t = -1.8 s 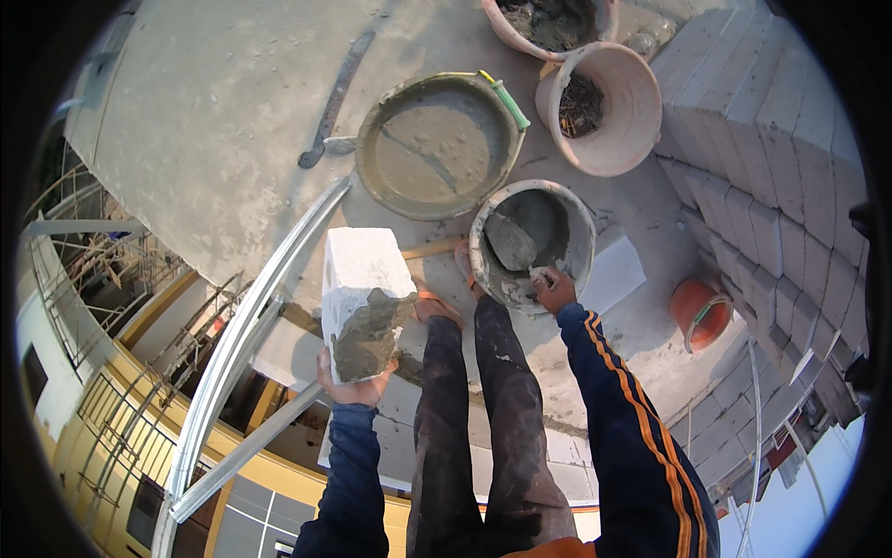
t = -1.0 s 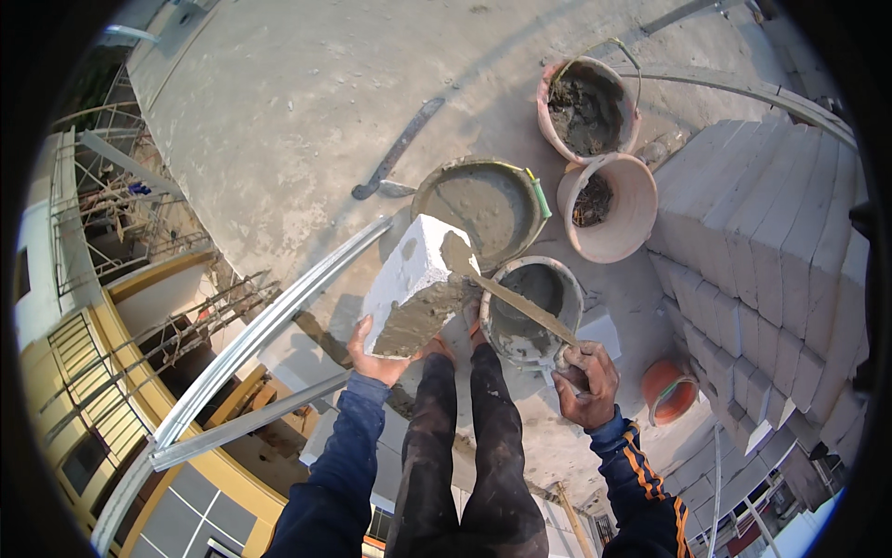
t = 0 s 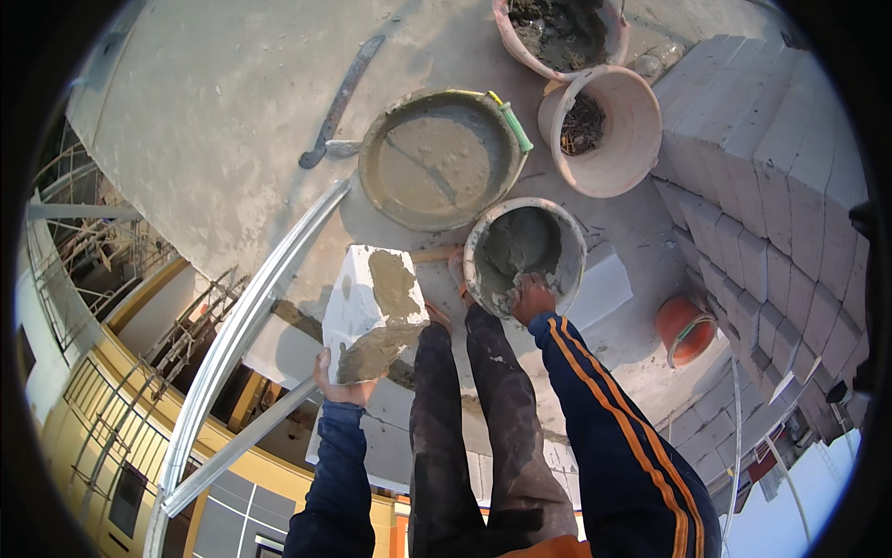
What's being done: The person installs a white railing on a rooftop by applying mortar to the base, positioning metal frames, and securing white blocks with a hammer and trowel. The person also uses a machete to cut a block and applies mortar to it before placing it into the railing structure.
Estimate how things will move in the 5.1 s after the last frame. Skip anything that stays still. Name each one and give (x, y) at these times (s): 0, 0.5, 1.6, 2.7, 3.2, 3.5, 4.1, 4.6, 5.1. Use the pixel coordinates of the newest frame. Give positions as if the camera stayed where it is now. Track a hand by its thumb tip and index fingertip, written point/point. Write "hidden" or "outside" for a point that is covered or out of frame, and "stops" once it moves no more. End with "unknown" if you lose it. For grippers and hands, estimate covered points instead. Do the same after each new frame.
small white concrete block: (374, 310) (387, 290) (348, 278) (243, 506) (214, 411) (215, 379) (225, 328) (224, 327) (229, 317)
pointed mortar trowel: (519, 258) (522, 255) (501, 346) hidden hidden hidden hidden hidden hidden
left hand: (319, 350)/(347, 327) (321, 330)/(355, 304) (321, 352)/(326, 307) (259, 535)/(257, 522) (217, 423)/(213, 420) (220, 380)/(214, 374) (228, 349)/(216, 345) (230, 350)/(220, 345) (229, 379)/(222, 369)
right hand: (519, 290)/(525, 276) (560, 338)/(562, 315) (626, 414)/(599, 404) (437, 291)/(437, 268) (317, 293)/(316, 280) (271, 288)/(274, 276) (233, 325)/(232, 302) (226, 326)/(234, 302) (238, 314)/(230, 309)

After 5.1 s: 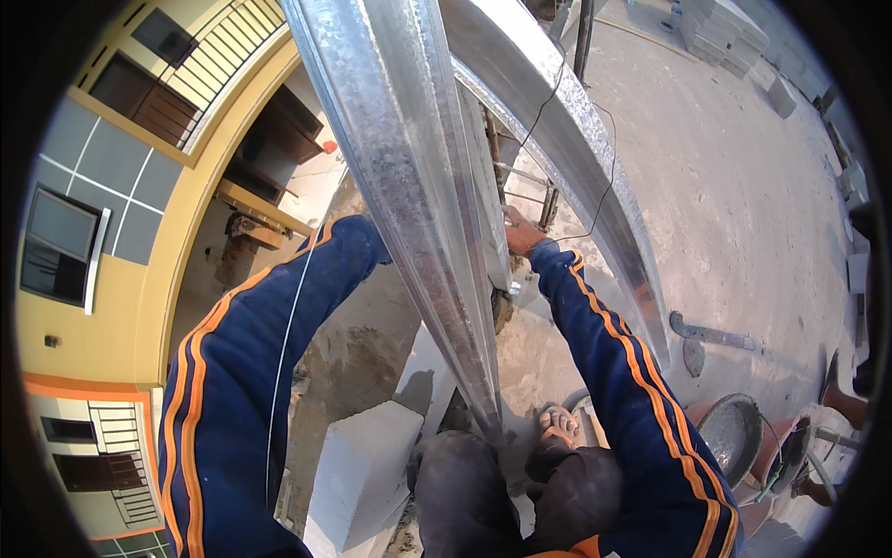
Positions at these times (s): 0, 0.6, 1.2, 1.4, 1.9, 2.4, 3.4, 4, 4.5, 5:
claw hammer with wooden handle: (590, 417) (590, 417) (590, 417) (590, 417) (590, 417) (590, 417) (612, 411) (609, 373) (770, 353) (530, 207)
left hand: (442, 237)/(443, 219) (427, 555)/(438, 536) (423, 317)/(407, 286) (479, 233)/(449, 231) (488, 241)/(467, 224) (479, 243)/(459, 223) (460, 239)/(461, 235) (462, 240)/(463, 238) (468, 250)/(465, 245) (479, 248)/(465, 244)
right hand: (491, 237)/(487, 220) (514, 229)/(509, 212) (495, 218)/(509, 203) (496, 221)/(513, 204) (489, 225)/(515, 198) (551, 287)/(559, 268) (615, 437)/(626, 425) (610, 402)/(623, 388) (776, 359)/(757, 337) (571, 214)/(570, 210)

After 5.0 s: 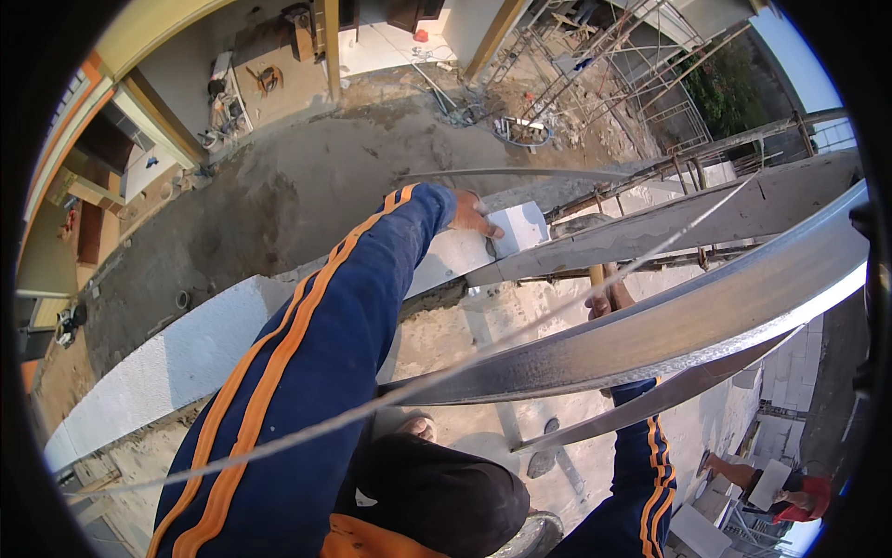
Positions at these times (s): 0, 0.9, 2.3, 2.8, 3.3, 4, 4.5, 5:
claw hammer with wooden handle: (595, 268) (569, 228) (568, 228) (556, 228) (541, 232) (539, 235) (544, 234) (547, 233)
right hand: (598, 298)/(596, 293) (571, 281)/(564, 282) (569, 284)/(567, 278) (570, 282)/(568, 284) (561, 280)/(560, 279) (562, 284)/(562, 280) (560, 286)/(561, 281) (565, 280)/(563, 277)

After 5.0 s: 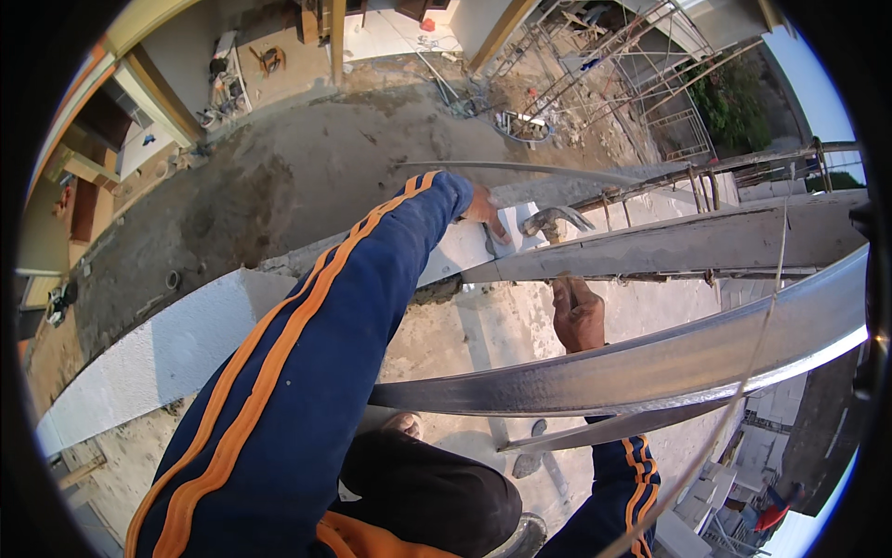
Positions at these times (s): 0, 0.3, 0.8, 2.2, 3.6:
left hand: (503, 242)/(483, 213) (503, 243)/(487, 216) (501, 246)/(490, 221) (489, 248)/(477, 215) (490, 242)/(466, 220)

